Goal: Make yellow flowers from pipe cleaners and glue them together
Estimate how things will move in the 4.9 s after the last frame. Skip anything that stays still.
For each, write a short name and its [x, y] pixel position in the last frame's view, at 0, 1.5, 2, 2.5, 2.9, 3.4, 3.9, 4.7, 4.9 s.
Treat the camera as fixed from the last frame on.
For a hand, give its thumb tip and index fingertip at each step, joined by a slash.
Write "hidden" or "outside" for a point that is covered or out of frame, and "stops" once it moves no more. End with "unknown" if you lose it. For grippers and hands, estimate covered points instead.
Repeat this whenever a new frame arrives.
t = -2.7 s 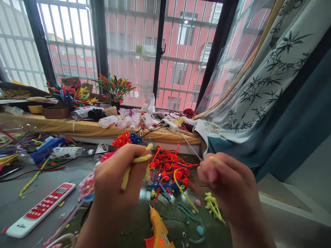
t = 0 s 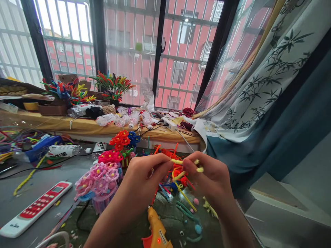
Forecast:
pale yellow pipe cleaner: [181, 164] [183, 165] [181, 161] [191, 167] [183, 164] [185, 162] [179, 158] [174, 162] [171, 165]
left hand: [173, 163]/[171, 179] [178, 167]/[178, 169] [165, 158]/[166, 154] [173, 166]/[171, 175] [177, 169]/[175, 174] [192, 173]/[183, 182] [190, 164]/[182, 182] [176, 164]/[172, 165] [173, 163]/[170, 166]
right hand: [181, 160]/[184, 175] [177, 165]/[177, 181] [183, 162]/[181, 175] [171, 163]/[171, 171] [173, 159]/[171, 162] [182, 150]/[177, 151] [178, 155]/[178, 161] [167, 168]/[170, 177] [163, 171]/[164, 177]

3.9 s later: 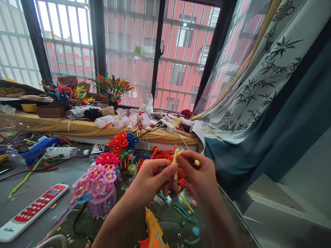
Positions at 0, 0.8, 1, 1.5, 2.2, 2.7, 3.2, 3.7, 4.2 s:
pale yellow pipe cleaner: [175, 160] [171, 164] [168, 167] [162, 170] [167, 172] [167, 174] [170, 167] [174, 171] [175, 171]
left hand: [185, 166]/[178, 183] [172, 165]/[169, 166] [170, 165]/[167, 168] [165, 162]/[161, 165] [170, 169]/[166, 170] [171, 168]/[164, 171] [168, 162]/[167, 164] [168, 168]/[170, 168] [172, 171]/[176, 169]
right hand: [174, 157]/[175, 162] [163, 169]/[166, 178] [160, 173]/[160, 179] [155, 177]/[163, 194] [164, 177]/[168, 194] [167, 182]/[168, 199] [165, 172]/[172, 189] [166, 171]/[176, 191] [167, 166]/[176, 186]

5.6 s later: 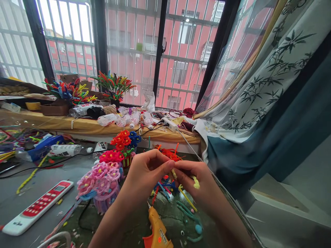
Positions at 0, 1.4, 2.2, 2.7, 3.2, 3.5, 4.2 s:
pale yellow pipe cleaner: [175, 174] [180, 167] [173, 173] [201, 180] [197, 197] [208, 197] [170, 170]
left hand: [181, 164]/[172, 170] [175, 164]/[174, 170] [169, 168]/[169, 179] [171, 169]/[173, 175] [168, 167]/[169, 176] [169, 179]/[172, 192] [168, 164]/[169, 173]
right hand: [168, 170]/[173, 185] [176, 169]/[175, 175] [169, 179]/[168, 186] [169, 172]/[168, 183] [171, 173]/[166, 177] [168, 192]/[169, 197] [164, 182]/[169, 182]

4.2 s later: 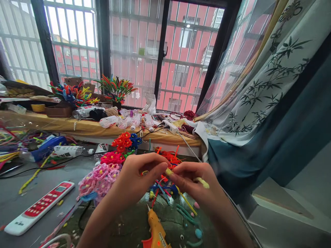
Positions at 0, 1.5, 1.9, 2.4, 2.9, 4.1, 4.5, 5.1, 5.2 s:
pale yellow pipe cleaner: [170, 172] hidden [177, 155] [179, 155] [179, 159] [173, 161] [174, 166] [176, 163] [176, 163]
left hand: [168, 166]/[168, 175] [183, 177]/[183, 182] [154, 151]/[153, 167] [157, 155]/[158, 174] [170, 163]/[169, 173] [169, 159]/[165, 174] [172, 165]/[168, 179] [173, 160]/[171, 175] [173, 160]/[171, 174]
right hand: [163, 183]/[168, 184] [172, 176]/[170, 182] [177, 159]/[173, 171] [175, 160]/[175, 170] [177, 163]/[175, 168] [178, 161]/[178, 183] [177, 166]/[185, 188] [176, 165]/[183, 186] [176, 165]/[182, 184]

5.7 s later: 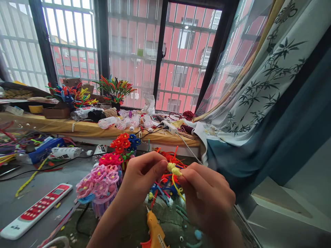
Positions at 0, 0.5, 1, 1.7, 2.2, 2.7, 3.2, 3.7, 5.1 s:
pale yellow pipe cleaner: [173, 169] [175, 169] [176, 166] [173, 159] [173, 157] [173, 159] [178, 159] [178, 159] [175, 159]
left hand: [171, 161]/[167, 174] [170, 163]/[168, 174] [170, 162]/[169, 175] [173, 162]/[170, 170] [174, 163]/[171, 172] [174, 167]/[173, 176] [174, 166]/[171, 171] [175, 164]/[173, 173] [165, 155]/[165, 170]
right hand: [181, 175]/[180, 192] [176, 173]/[188, 198] [174, 167]/[181, 194] [172, 161]/[167, 160] [173, 162]/[176, 177] [172, 166]/[169, 169] [179, 161]/[176, 166] [176, 160]/[175, 175] [178, 162]/[174, 166]

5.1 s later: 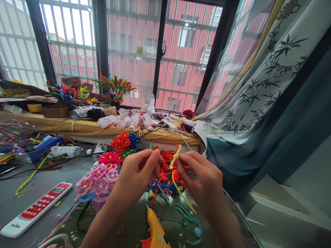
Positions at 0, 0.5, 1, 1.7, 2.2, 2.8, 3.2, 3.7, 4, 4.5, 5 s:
pale yellow pipe cleaner: [175, 158] [175, 158] [175, 161] [169, 160] [165, 163] [179, 165] [180, 167] [179, 172] [178, 175] [178, 173] [174, 176]
left hand: [164, 153]/[164, 168] [166, 164]/[169, 173] [170, 168]/[171, 174] [168, 168]/[173, 160] [166, 163]/[167, 169] [171, 168]/[176, 166] [174, 166]/[176, 173] [172, 173]/[175, 176] [175, 177]/[176, 182] [173, 173]/[175, 177] [173, 176]/[173, 181]
right hand: [178, 160]/[173, 164] [178, 161]/[173, 165] [179, 163]/[173, 166] [173, 167]/[168, 171] [176, 168]/[169, 171] [179, 166]/[180, 177] [179, 173]/[179, 182] [179, 175]/[178, 185] [177, 179]/[177, 189] [180, 174]/[177, 187] [175, 176]/[175, 190]

